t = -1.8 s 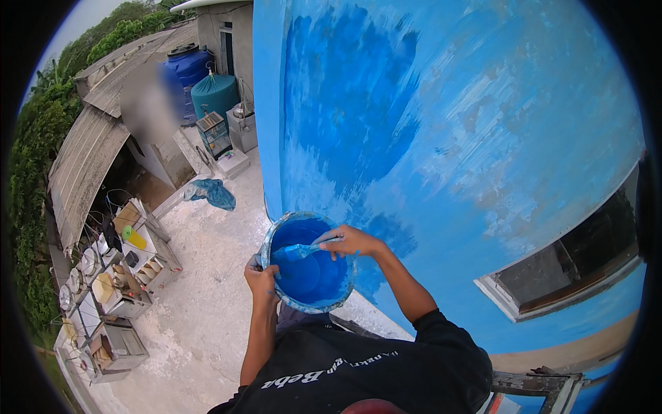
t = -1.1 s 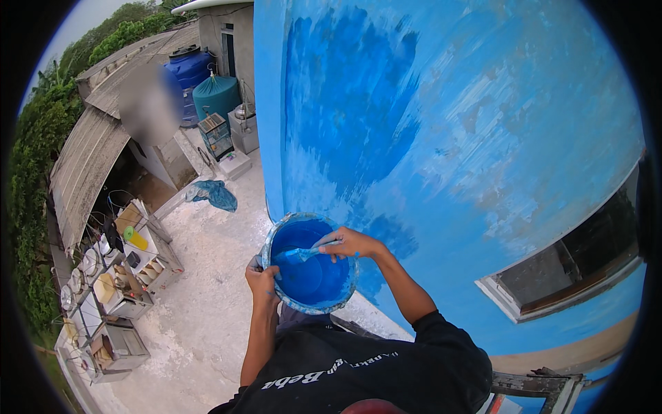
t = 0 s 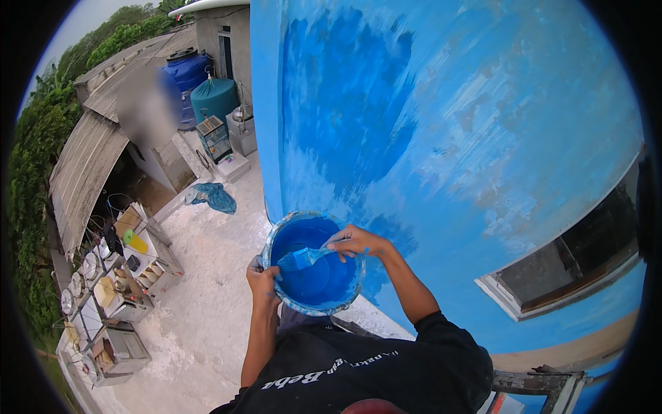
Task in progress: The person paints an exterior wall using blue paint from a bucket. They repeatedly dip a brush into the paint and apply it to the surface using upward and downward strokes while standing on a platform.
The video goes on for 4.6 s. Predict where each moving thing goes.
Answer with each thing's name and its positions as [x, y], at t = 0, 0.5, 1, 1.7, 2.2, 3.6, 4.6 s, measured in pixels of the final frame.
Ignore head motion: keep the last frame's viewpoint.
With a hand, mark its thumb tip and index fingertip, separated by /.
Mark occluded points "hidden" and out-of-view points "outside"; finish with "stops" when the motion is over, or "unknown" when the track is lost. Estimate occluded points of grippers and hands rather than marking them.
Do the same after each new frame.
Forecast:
bucket of blue paint: [313, 264] [306, 260] [312, 257] [329, 241] [321, 245] stops
paintbrush: [313, 255] [315, 282] [335, 269] [460, 116] [409, 174] [423, 163] [390, 214]
left hand: [277, 270]/[272, 265] [272, 268]/[266, 267] [278, 266]/[271, 263] [291, 245]/[287, 237] [283, 254]/[280, 244] [282, 253]/[276, 250] [283, 254]/[276, 252]
right hand: [330, 247]/[323, 249] [321, 284]/[318, 281] [349, 262]/[342, 260] [456, 137]/[461, 131] [408, 182]/[406, 181] [420, 176]/[411, 167] [391, 211]/[384, 211]

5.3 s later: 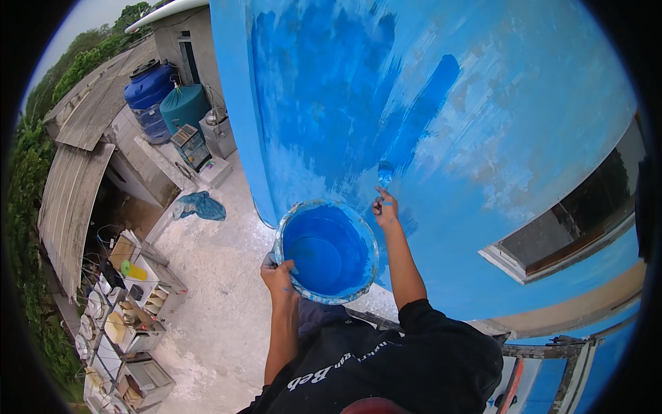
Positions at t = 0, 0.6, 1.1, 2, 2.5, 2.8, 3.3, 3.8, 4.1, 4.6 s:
paintbrush: [385, 181] [389, 163] [424, 130] [418, 105] [415, 98] [406, 113] [402, 81] [369, 159] [421, 70] [374, 149]
right hand: [385, 186]/[377, 184] [387, 169]/[379, 168] [420, 142]/[409, 139] [414, 117]/[403, 111] [413, 110]/[402, 105] [403, 122]/[392, 117] [399, 88]/[389, 84] [371, 154]/[365, 151] [411, 86]/[400, 78] [375, 148]/[366, 148]

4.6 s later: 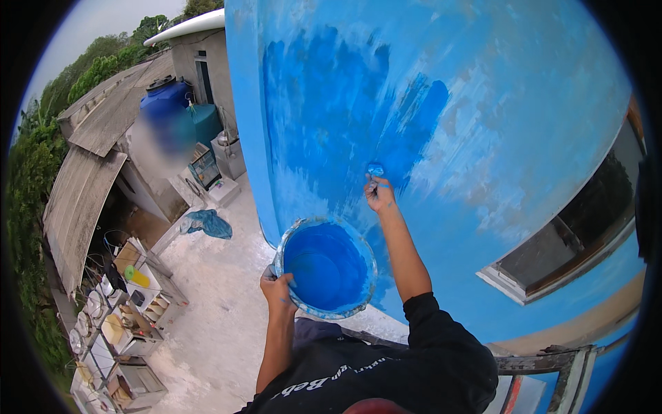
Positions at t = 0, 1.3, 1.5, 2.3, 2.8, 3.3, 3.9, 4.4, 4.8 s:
paintbrush: [374, 174] [381, 124] [362, 141] [369, 116] [365, 138] [405, 97] [426, 114] [386, 203] [360, 211]
left hand: [291, 277]/[284, 273] [291, 276]/[285, 273] [292, 279]/[286, 276] [287, 278]/[282, 274] [279, 276]/[275, 270] [279, 278]/[275, 272] [282, 279]/[276, 276] [284, 283]/[278, 280] [278, 283]/[273, 279]
right hand: [375, 172]/[367, 173] [381, 132]/[369, 134] [368, 138]/[356, 141] [369, 115]/[358, 115] [370, 135]/[358, 135] [404, 107]/[391, 103] [421, 123]/[406, 116] [385, 214]/[373, 209] [363, 218]/[354, 217]

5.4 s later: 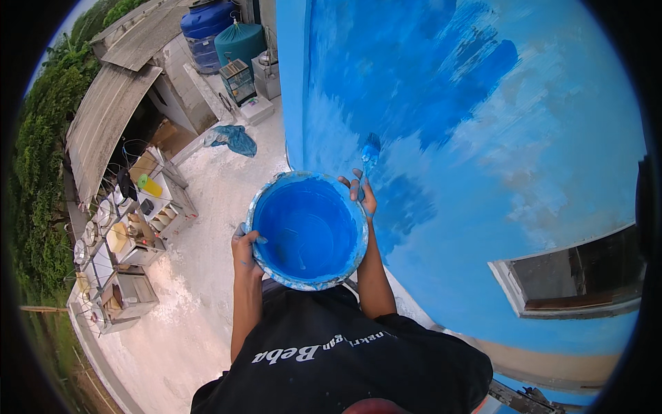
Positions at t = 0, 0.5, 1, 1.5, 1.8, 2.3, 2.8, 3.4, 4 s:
bucket of blue paint: [307, 230] [310, 227] [303, 237] [282, 247] [280, 258] [280, 264] [285, 259] stops
paintbrush: [368, 161] [383, 157] [371, 148] [334, 197] [314, 235] [292, 244] [285, 232] [284, 233] [280, 238]
left hand: [259, 236]/[256, 229] [240, 231]/[240, 219] [219, 266]/[245, 262] [211, 276]/[231, 273] [216, 279]/[234, 276] [230, 283]/[241, 280] [228, 270]/[237, 269] stops
right hand: [366, 181]/[353, 170] [383, 175]/[368, 160] [372, 167]/[355, 152] [347, 208]/[342, 200] [331, 234]/[328, 227] [300, 244]/[295, 238] [285, 227]/[286, 228] [286, 226]/[285, 227] [285, 230]/[282, 232]

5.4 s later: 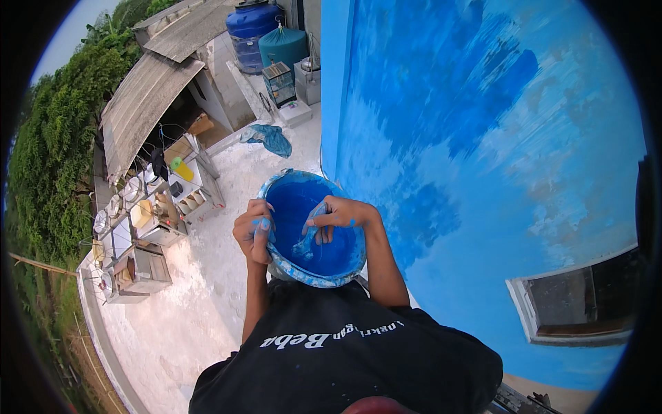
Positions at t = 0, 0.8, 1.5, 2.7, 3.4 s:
paintbrush: [309, 236] [320, 235] [318, 191] stops
right hand: [309, 224]/[307, 233] [320, 214]/[316, 227] [316, 184]/[327, 198] [327, 174]/[327, 182] [325, 177]/[323, 183]

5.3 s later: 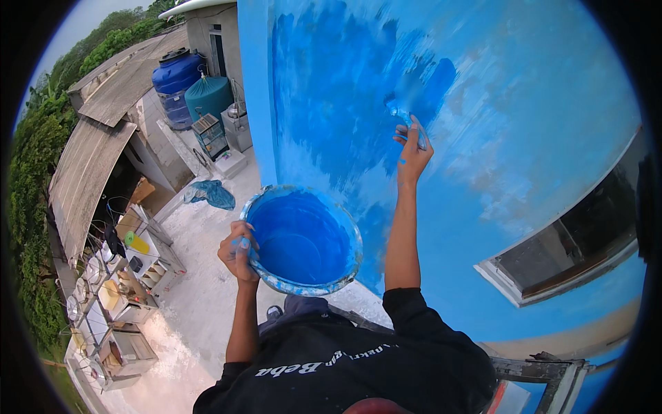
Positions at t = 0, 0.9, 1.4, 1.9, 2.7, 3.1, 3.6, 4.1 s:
paintbrush: [403, 114] [431, 22] [402, 37] [376, 88] [390, 128] [441, 41] [429, 61] [393, 119]
right hand: [415, 126]/[412, 116] [428, 28]/[431, 20] [396, 33]/[410, 38] [376, 97]/[380, 93] [388, 128]/[392, 122] [439, 54]/[444, 48] [430, 58]/[434, 59] [390, 119]/[393, 115]

